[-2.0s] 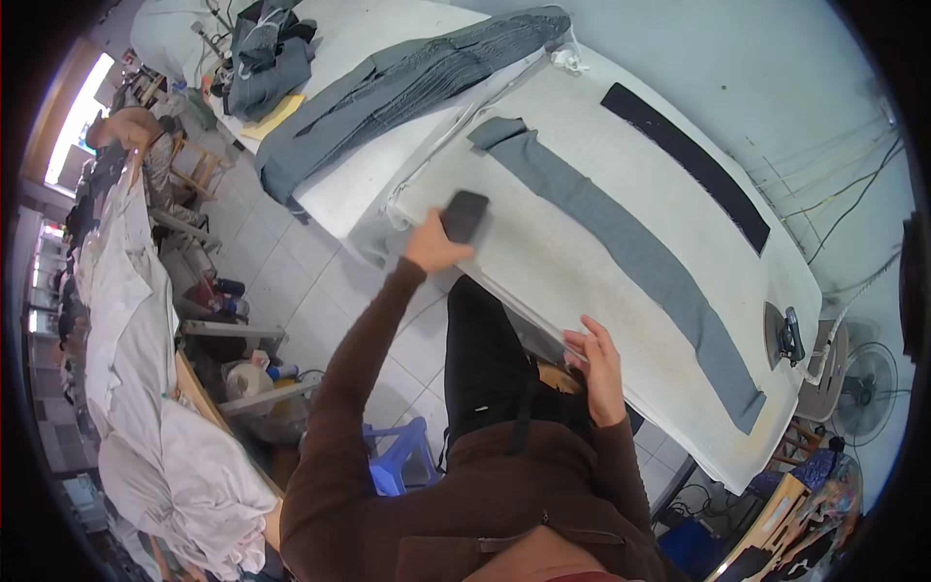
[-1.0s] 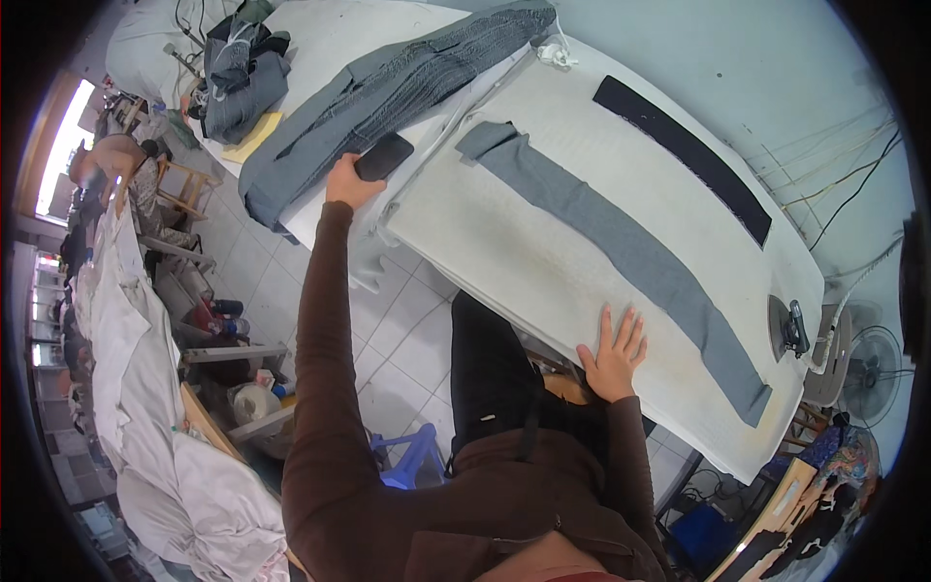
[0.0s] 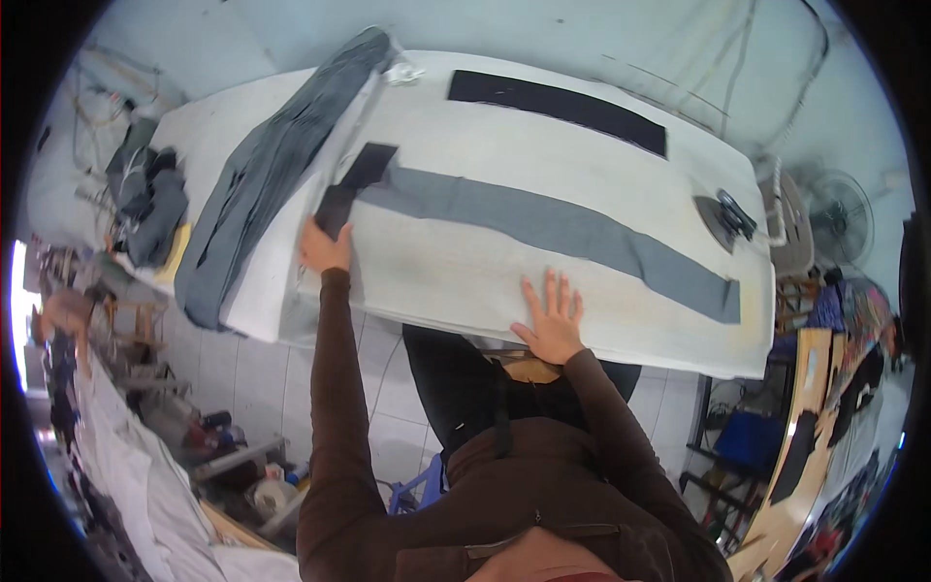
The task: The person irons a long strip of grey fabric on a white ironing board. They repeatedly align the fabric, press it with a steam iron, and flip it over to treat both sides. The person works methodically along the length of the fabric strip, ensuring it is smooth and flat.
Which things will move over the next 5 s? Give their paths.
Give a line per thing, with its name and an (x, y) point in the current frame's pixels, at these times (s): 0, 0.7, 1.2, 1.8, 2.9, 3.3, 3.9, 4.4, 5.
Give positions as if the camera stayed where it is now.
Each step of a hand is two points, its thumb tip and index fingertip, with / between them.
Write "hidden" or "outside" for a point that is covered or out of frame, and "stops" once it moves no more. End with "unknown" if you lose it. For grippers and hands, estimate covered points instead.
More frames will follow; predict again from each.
long grey fabric strip: (553, 226) (553, 226) (553, 226) (553, 226) (546, 304) (547, 300) (552, 284) (549, 267) (573, 276)
left hand: (348, 224)/(310, 215) (453, 253)/(432, 222) (447, 257)/(427, 228) (436, 244)/(403, 233) (391, 219)/(366, 228) (408, 240)/(383, 221) (322, 181)/(312, 179) (277, 212)/(266, 207) (481, 238)/(468, 227)
right hand: (514, 325)/(528, 280) (659, 315)/(682, 303) (653, 324)/(672, 312) (661, 320)/(682, 308) (729, 339)/(728, 343) (742, 325)/(741, 329) (771, 317)/(773, 318) (739, 306)/(739, 309) (748, 297)/(749, 303)

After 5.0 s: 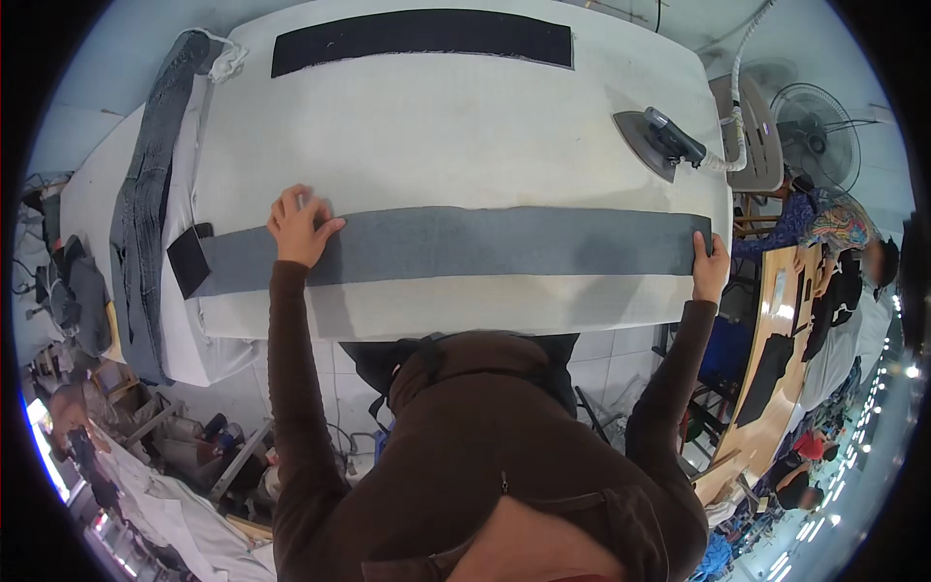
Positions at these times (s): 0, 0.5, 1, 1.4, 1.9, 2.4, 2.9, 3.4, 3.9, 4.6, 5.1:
long grey fabric strip: (454, 242) (463, 242) (472, 243) (475, 238) (513, 239) (524, 238) (534, 233) (532, 235) (542, 235) (539, 238) (534, 238)
left hand: (343, 223)/(326, 216) (439, 244)/(447, 223) (478, 230)/(475, 206) (489, 238)/(498, 211) (506, 245)/(498, 199) (589, 254)/(590, 211) (635, 235)/(641, 211) (648, 225)/(649, 218) (651, 232)/(657, 228) (648, 243)/(661, 225) (647, 245)/(660, 227)
right hand: (695, 231)/(697, 235) (683, 238)/(689, 237) (513, 228)/(513, 210) (531, 198)/(532, 191) (685, 252)/(703, 242) (688, 249)/(703, 232) (675, 231)/(680, 217) (667, 228)/(672, 221) (672, 231)/(673, 227) (678, 241)/(673, 228) (701, 177)/(703, 164)

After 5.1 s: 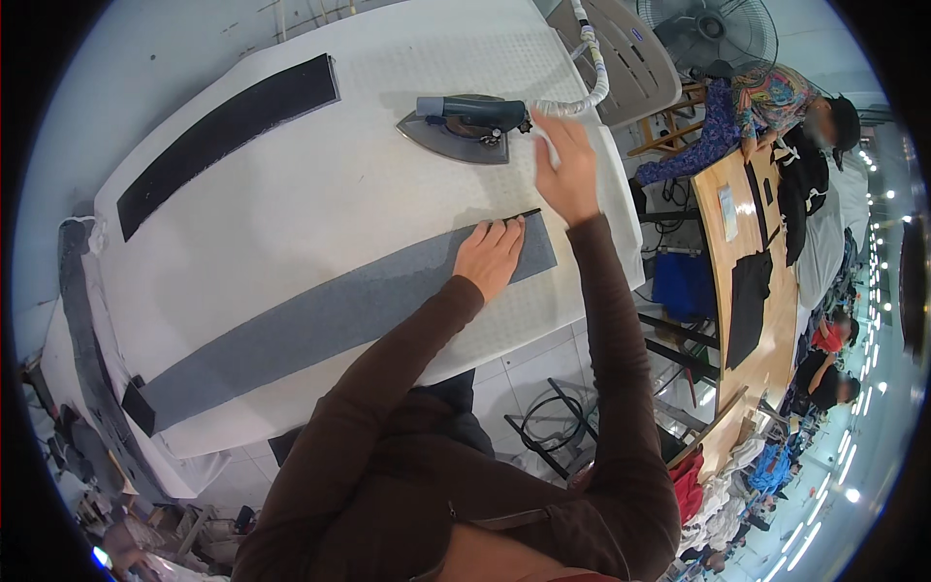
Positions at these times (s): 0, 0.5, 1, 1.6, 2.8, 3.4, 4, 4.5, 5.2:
steam iron: (463, 128) (469, 123) (567, 182) (565, 187) (554, 203) (551, 204) (545, 208) (527, 214) (498, 225)
left hand: (511, 246)/(520, 218) (514, 245)/(520, 217) (514, 244)/(521, 216) (510, 245)/(520, 217) (455, 250)/(449, 232) (446, 245)/(453, 237) (434, 266)/(448, 245) (419, 261)/(427, 252) (393, 270)/(401, 257)
right hand: (538, 141)/(533, 123) (445, 112)/(479, 103) (566, 174)/(584, 170) (565, 178)/(584, 176) (544, 214)/(575, 201) (544, 216)/(572, 201) (538, 224)/(566, 206) (520, 232)/(552, 210) (492, 247)/(524, 221)

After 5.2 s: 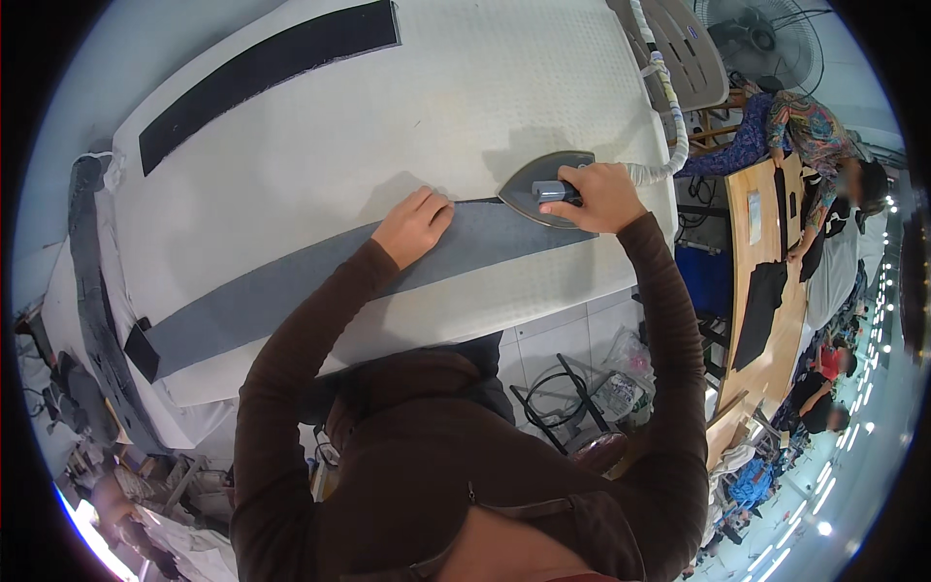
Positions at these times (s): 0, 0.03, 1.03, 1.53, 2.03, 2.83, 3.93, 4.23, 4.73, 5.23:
long grey fabric strip: (387, 255) (386, 255) (376, 267) (377, 266) (365, 266) (380, 259) (384, 255) (387, 254) (386, 256) (376, 257)
steam iron: (550, 189) (549, 189) (528, 193) (512, 200) (571, 164) (606, 149) (605, 151) (596, 176) (565, 187) (539, 191)
left hand: (438, 221)/(448, 209) (435, 221)/(446, 209) (397, 237)/(406, 225) (393, 237)/(405, 222) (435, 227)/(444, 218) (461, 206)/(437, 214) (468, 224)/(485, 206) (472, 230)/(488, 204) (467, 228)/(478, 204) (460, 232)/(465, 208)
right hand: (543, 209)/(575, 189) (541, 209)/(573, 189) (521, 211)/(554, 192) (507, 219)/(542, 197) (563, 165)/(589, 156) (602, 143)/(622, 132) (601, 147)/(621, 141) (596, 179)/(615, 166) (558, 204)/(584, 183) (529, 209)/(563, 190)

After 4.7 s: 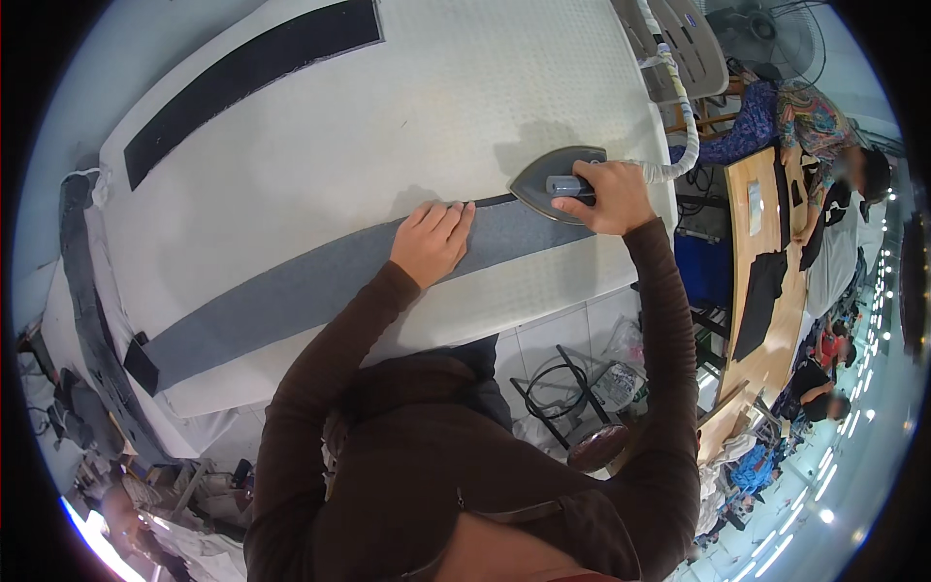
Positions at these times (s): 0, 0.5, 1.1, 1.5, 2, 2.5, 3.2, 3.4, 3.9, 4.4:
long grey fabric strip: (378, 262) (369, 263) (369, 268) (364, 266) (369, 268) (369, 272) (365, 275) (364, 274) (349, 279) (346, 284)
steam iron: (561, 185) (535, 191) (517, 198) (507, 199) (519, 195) (511, 198) (474, 203) (462, 206) (458, 209) (427, 220)
left hand: (461, 230)/(471, 205) (454, 234)/(458, 209) (444, 246)/(442, 215) (418, 236)/(418, 211) (410, 232)/(414, 224) (398, 239)/(411, 223) (388, 243)/(393, 230) (385, 239)/(387, 226) (355, 255)/(359, 242) (345, 261)/(346, 244)
right hand: (555, 203)/(582, 181) (525, 210)/(560, 188) (508, 216)/(541, 190) (498, 220)/(534, 194) (513, 214)/(547, 190) (504, 217)/(538, 191) (463, 226)/(503, 198) (449, 233)/(489, 200) (451, 231)/(488, 201) (416, 246)/(459, 211)

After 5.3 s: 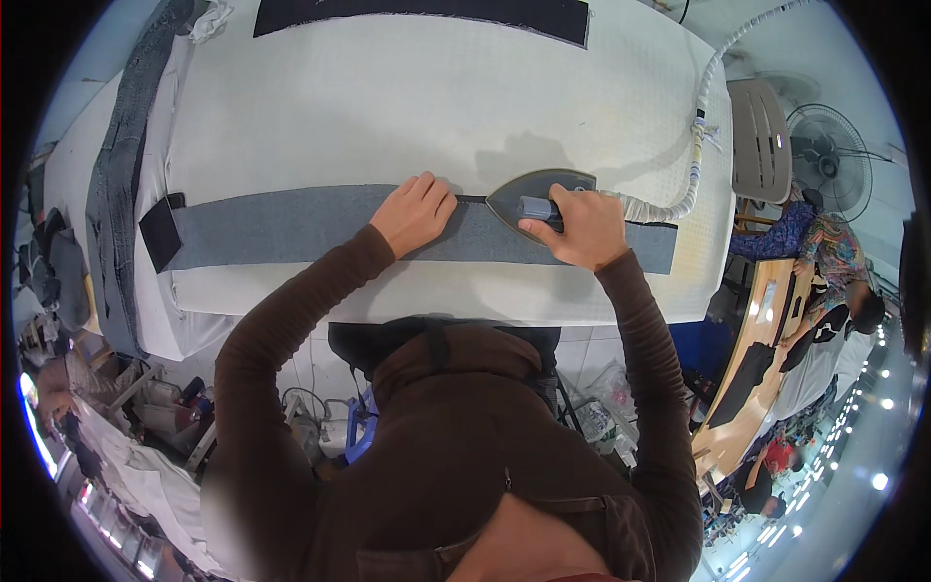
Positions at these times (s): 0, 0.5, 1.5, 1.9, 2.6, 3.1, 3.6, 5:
long grey fabric strip: (451, 230) (441, 229) (446, 229) (468, 228) (490, 230) stops
steam iron: (541, 205) (524, 202) (639, 217) (684, 206) (693, 186) stops
left hand: (436, 207)/(442, 196) (412, 208)/(418, 198) (399, 207)/(402, 204) (397, 203)/(406, 192) (475, 222)/(482, 197) (522, 222)/(535, 203) (544, 214)/(560, 202) (551, 216)/(566, 208)
right hand: (521, 225)/(563, 210) (505, 222)/(545, 204) (634, 221)/(658, 214) (685, 206)/(699, 197) (636, 237)/(639, 235) (604, 223)/(608, 215) (601, 223)/(604, 210) (593, 223)/(596, 211)

